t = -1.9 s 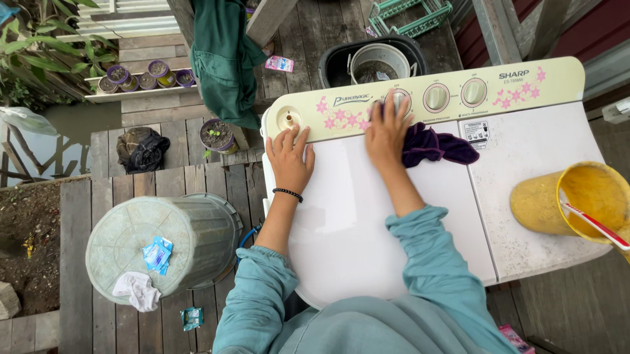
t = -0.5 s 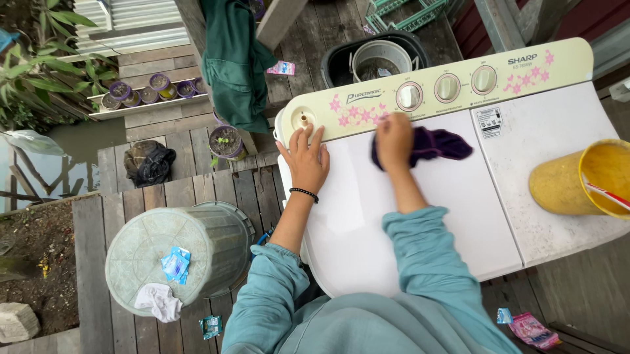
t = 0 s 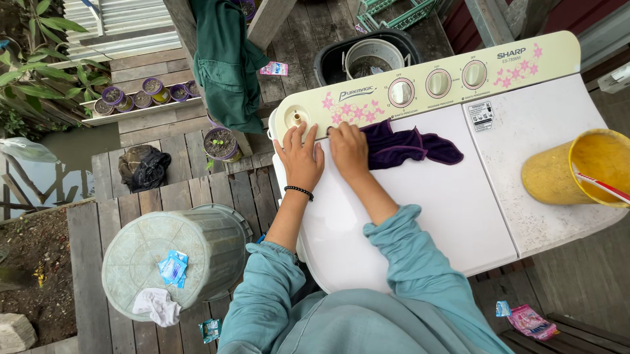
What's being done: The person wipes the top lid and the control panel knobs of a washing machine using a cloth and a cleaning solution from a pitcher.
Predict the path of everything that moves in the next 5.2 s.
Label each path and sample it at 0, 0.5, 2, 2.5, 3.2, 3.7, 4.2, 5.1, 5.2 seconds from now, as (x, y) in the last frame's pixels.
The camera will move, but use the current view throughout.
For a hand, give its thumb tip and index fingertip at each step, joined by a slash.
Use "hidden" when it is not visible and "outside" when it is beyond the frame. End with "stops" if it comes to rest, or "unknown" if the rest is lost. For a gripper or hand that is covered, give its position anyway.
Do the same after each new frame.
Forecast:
dark purple cloth: (404, 146) (398, 142) (423, 144) (400, 145) (403, 144) (399, 137) (421, 147) (398, 144) (396, 146)
left hand: (317, 147)/(317, 127) (311, 148)/(308, 124) (305, 148)/(304, 128) (310, 146)/(306, 128) (311, 148)/(305, 126) (308, 151)/(302, 125) (303, 155)/(301, 126) stops
right hand: (334, 137)/(334, 134) (327, 127)/(326, 125) (368, 107)/(369, 105) (331, 141)/(330, 133) (332, 130)/(329, 120) (331, 98)/(331, 96) (388, 88)/(387, 78) (333, 117)/(330, 106) (330, 138)/(325, 127)

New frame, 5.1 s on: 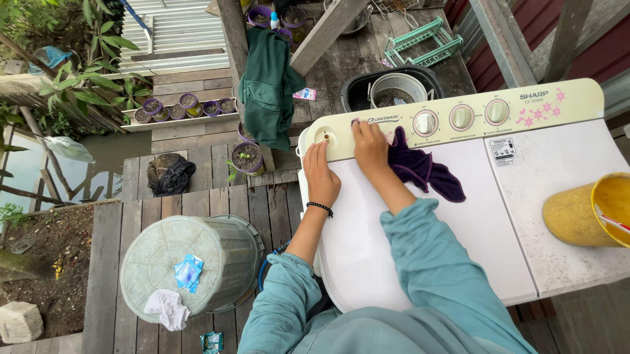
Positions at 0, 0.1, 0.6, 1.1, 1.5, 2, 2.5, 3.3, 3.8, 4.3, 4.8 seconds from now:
dark purple cloth: (418, 166) (416, 168) (400, 160) (386, 162) (413, 162) (395, 154) (425, 171) (423, 166) (453, 168) (404, 172) (386, 169)
left hand: (325, 172)/(325, 143) (325, 171)/(324, 142) (322, 168)/(315, 144) (322, 167)/(314, 144) (323, 164)/(313, 143) (318, 158)/(309, 141) (320, 157)/(311, 141) (319, 160)/(310, 144) (319, 159)/(311, 144) (315, 157)/(308, 143) (307, 143)/(301, 126)
right hand: (356, 134)/(354, 125) (351, 154)/(348, 144) (330, 124)/(323, 114) (392, 112)/(391, 106) (369, 114)/(367, 105) (347, 136)/(338, 121) (381, 139)/(383, 117) (370, 155)/(360, 138) (408, 162)/(397, 143) (352, 167)/(343, 147) (344, 154)/(338, 132)

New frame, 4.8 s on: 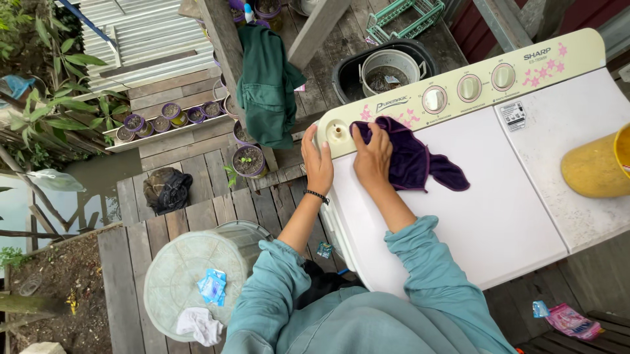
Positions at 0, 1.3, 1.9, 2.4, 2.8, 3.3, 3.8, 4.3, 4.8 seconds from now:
dark purple cloth: (408, 157) (397, 121) (445, 136) (418, 133) (442, 132) (427, 134) (444, 144) (441, 149) (503, 156)
left hand: (325, 143)/(316, 126) (320, 112)/(325, 104) (319, 112)/(323, 105) (322, 112)/(323, 105) (327, 114)/(326, 106) (332, 114)/(325, 106) (332, 112)/(326, 103) (334, 110)/(327, 101) (471, 145)/(463, 117)
right hand: (363, 148)/(354, 127) (348, 117)/(334, 100) (408, 107)/(413, 82) (365, 121)/(358, 98) (404, 93)/(413, 69) (375, 109)/(373, 87) (400, 86)/(403, 83) (391, 119)/(397, 110) (533, 115)/(536, 108)

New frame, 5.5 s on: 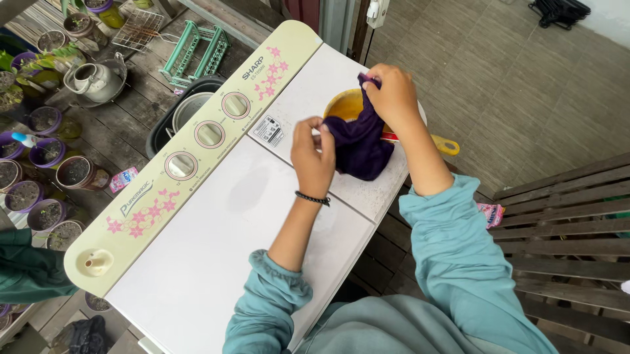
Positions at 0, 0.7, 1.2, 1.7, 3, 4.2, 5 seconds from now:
dark purple cloth: (360, 141) (380, 156) (379, 150) (390, 137) (394, 131) (357, 124) (409, 93)
left hand: (326, 128)/(324, 124) (374, 131)/(370, 113) (368, 117)/(365, 100) (382, 131)/(371, 104) (391, 113)/(375, 89) (379, 134)/(350, 95) (418, 103)/(409, 94)
right hand: (367, 84)/(369, 77) (368, 133)/(363, 122) (373, 127)/(374, 115) (384, 100)/(386, 90) (396, 90)/(392, 81) (357, 83)/(347, 79) (423, 68)/(418, 62)

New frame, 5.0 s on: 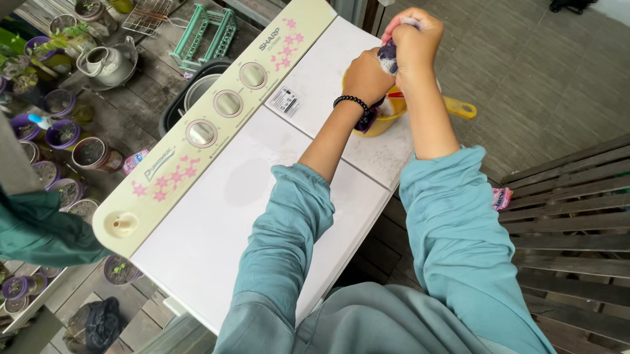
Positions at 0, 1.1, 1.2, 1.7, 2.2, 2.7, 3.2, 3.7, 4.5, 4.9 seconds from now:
dark purple cloth: (386, 63) (380, 61) (375, 55) (387, 43) (382, 35) (386, 41) (376, 34) (294, 143) (291, 139) (179, 252)
left hand: (395, 73)/(387, 65) (376, 78)/(368, 44) (372, 64)/(362, 33) (408, 45)/(402, 22) (409, 13)/(397, 45) (399, 20)/(389, 41) (397, 16)/(384, 31) (238, 152)/(230, 154) (181, 263)/(163, 259) (162, 277)/(143, 271)
right hand: (397, 35)/(391, 30) (395, 34)/(392, 29) (403, 37)/(398, 24) (359, 88)/(368, 49) (361, 71)/(365, 64) (364, 64)/(370, 56) (358, 77)/(367, 66) (299, 146)/(289, 115) (282, 163)/(281, 138) (196, 261)/(176, 257)

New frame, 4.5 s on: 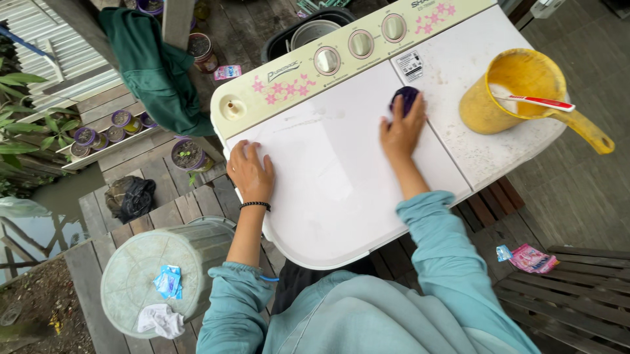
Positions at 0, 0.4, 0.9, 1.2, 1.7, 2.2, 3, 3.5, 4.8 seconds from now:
dark purple cloth: (405, 99) (270, 149) (303, 108) (250, 146) (361, 93) (244, 187) (259, 204) (395, 125) (332, 195)
left hand: (266, 159)/(256, 148) (244, 164)/(232, 151) (235, 169)/(229, 156) (226, 168)/(224, 157) (240, 163)/(233, 156) (205, 181)/(218, 166) (233, 161)/(233, 152) (275, 168)/(252, 153) (255, 199)/(246, 190)
right hand: (383, 118)/(399, 94) (279, 163)/(266, 151) (302, 120)/(310, 107) (258, 159)/(248, 147) (358, 106)/(365, 84) (258, 202)/(243, 194) (273, 221)/(256, 210) (392, 148)/(391, 125) (340, 213)/(328, 199)

